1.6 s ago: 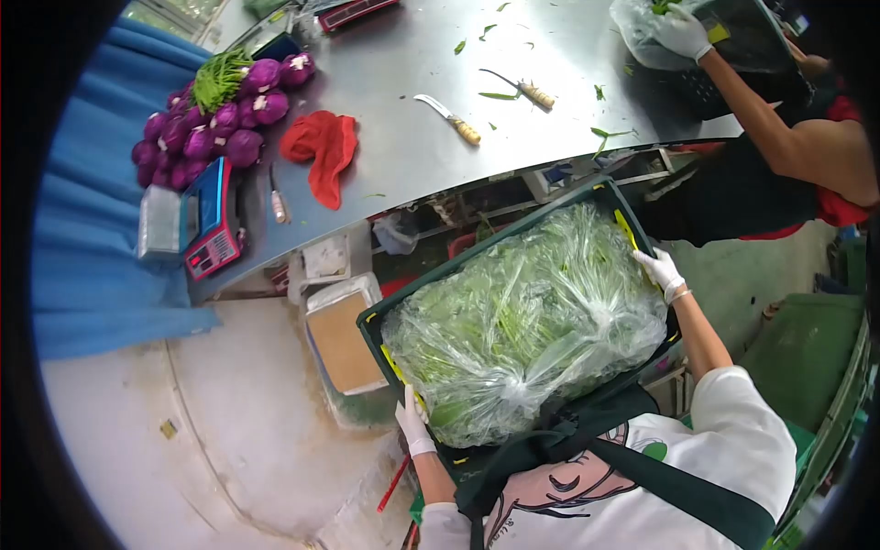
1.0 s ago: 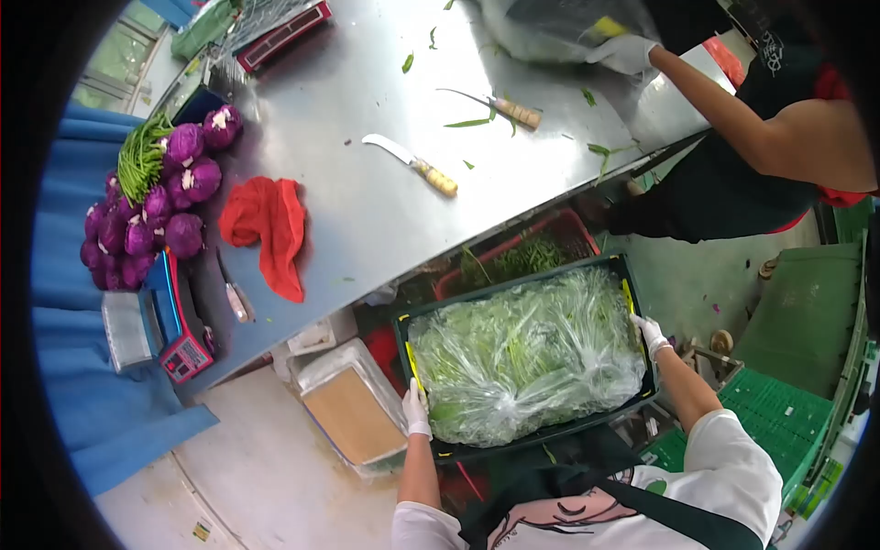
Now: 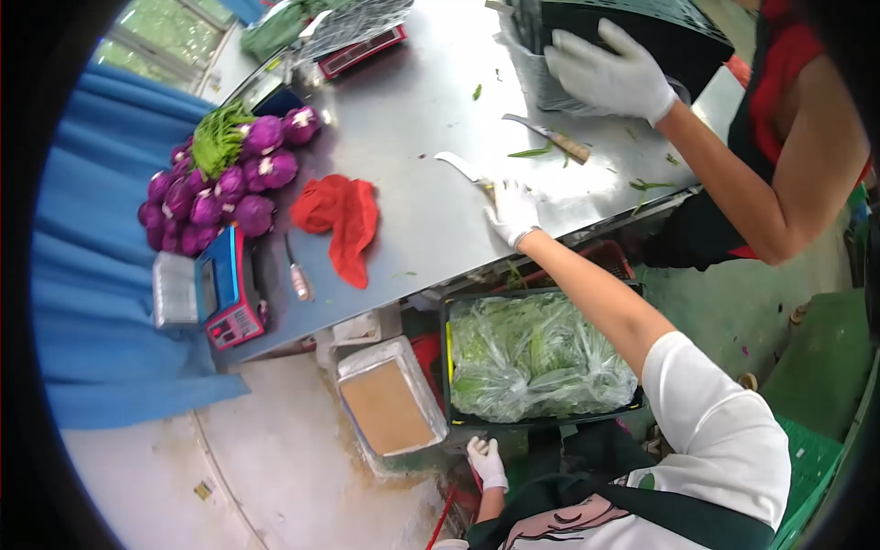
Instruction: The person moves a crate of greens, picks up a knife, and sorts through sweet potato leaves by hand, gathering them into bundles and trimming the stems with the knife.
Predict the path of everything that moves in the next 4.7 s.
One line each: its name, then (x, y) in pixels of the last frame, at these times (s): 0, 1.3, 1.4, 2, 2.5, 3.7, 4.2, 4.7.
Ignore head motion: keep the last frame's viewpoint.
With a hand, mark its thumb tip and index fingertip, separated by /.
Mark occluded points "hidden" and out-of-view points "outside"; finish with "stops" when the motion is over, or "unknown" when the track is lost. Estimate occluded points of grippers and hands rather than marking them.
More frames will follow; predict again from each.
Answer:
curved knife with yellow handle: (474, 179) (311, 256) (306, 252) (340, 175) stops
curved knife with tan wooden handle: (550, 136) (550, 136) (550, 136) (550, 136) (550, 136) (350, 176) stops
red cloth: (340, 220) (279, 261) stops
left hand: (495, 441)/(477, 437) (406, 432)/(401, 428) (404, 429)/(399, 424) (403, 419)/(400, 415) (421, 386)/(419, 380) (410, 435)/(413, 434) (433, 423)/(435, 423) (449, 403)/(448, 403)
right hand: (488, 205)/(497, 186) (307, 276)/(312, 252) (299, 274)/(301, 249) (394, 201)/(402, 180) (552, 323)/(551, 316) (345, 203)/(352, 196) (551, 427)/(551, 420) (598, 426)/(601, 424)

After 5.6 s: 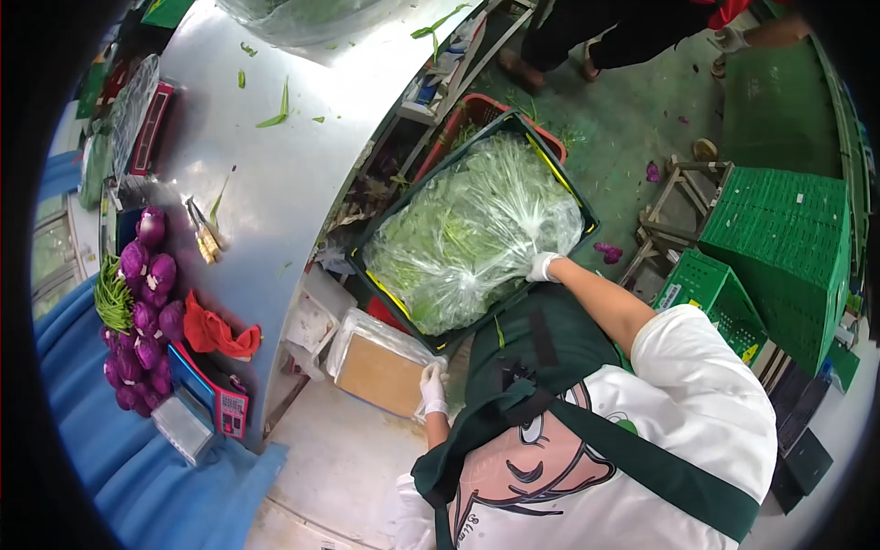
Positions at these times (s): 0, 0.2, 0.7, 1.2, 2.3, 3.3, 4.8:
dark crate of bagged greens: (472, 231) (472, 231) (475, 228) (470, 231) (544, 219) (584, 205) (570, 197)
left hand: (435, 363)/(437, 362) (436, 358)/(438, 357) (397, 299)/(381, 304) (380, 285)/(384, 294) (488, 198)/(486, 206) (584, 189)/(569, 185) (295, 247)/(275, 231)
right hand: (530, 279)/(530, 266) (549, 253)/(549, 249) (557, 181)/(572, 164) (547, 166)/(554, 167) (627, 225)/(631, 231) (579, 310)/(576, 308) (463, 259)/(466, 256)

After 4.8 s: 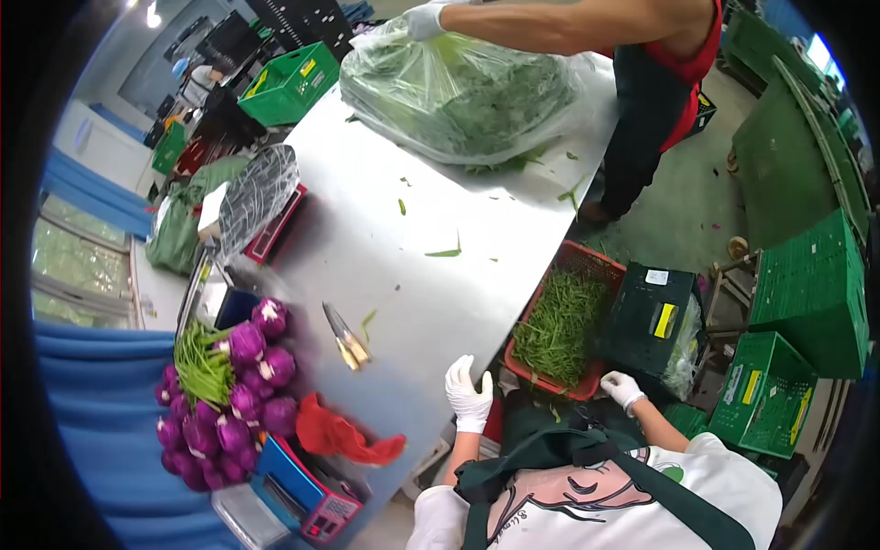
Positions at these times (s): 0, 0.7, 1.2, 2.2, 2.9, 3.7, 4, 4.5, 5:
left hand: (484, 373)/(469, 357) (469, 364)/(449, 344) (469, 365)/(451, 345) stops
right hand: (600, 385)/(600, 383) (572, 388)/(576, 386) (562, 384)/(565, 380) (541, 363)/(543, 355) (540, 366)/(540, 359) stops

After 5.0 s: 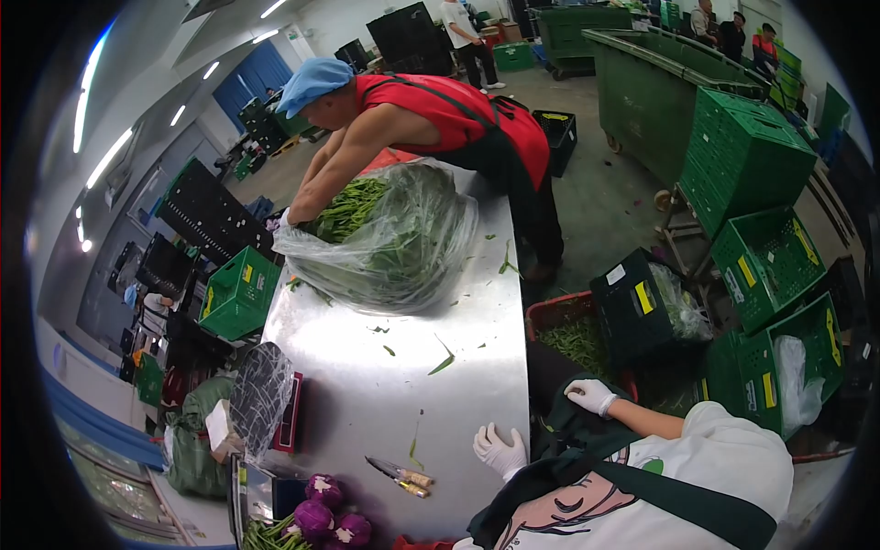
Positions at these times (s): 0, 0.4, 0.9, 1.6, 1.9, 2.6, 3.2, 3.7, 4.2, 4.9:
right hand: (569, 396)/(568, 393) (570, 396)/(568, 394) (569, 396)/(567, 393) (565, 397)/(564, 394) (568, 396)/(566, 395) (568, 396)/(567, 394) (568, 396)/(565, 394) (566, 400)/(563, 397) (563, 404)/(561, 402) (531, 409)/(528, 407)

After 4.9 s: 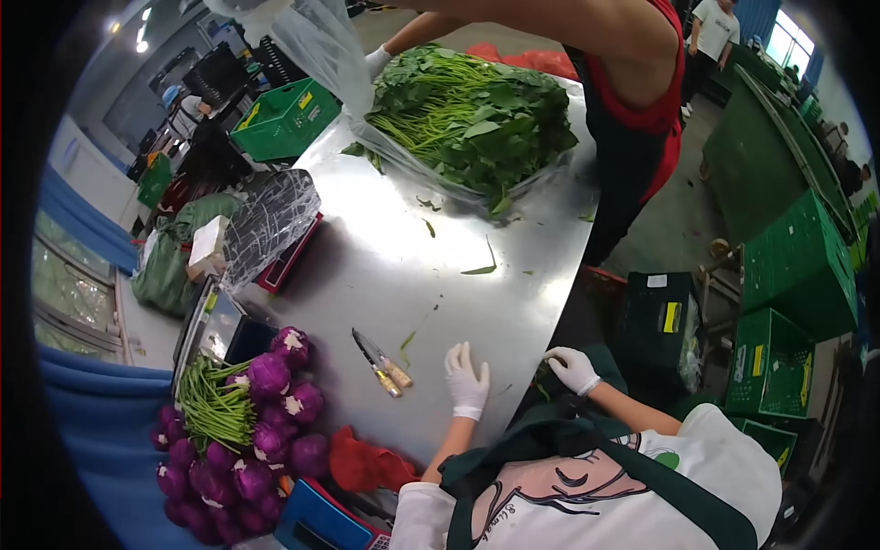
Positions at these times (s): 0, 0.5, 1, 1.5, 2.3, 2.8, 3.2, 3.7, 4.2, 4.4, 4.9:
right hand: (550, 360)/(547, 356) (516, 340)/(528, 306) stops

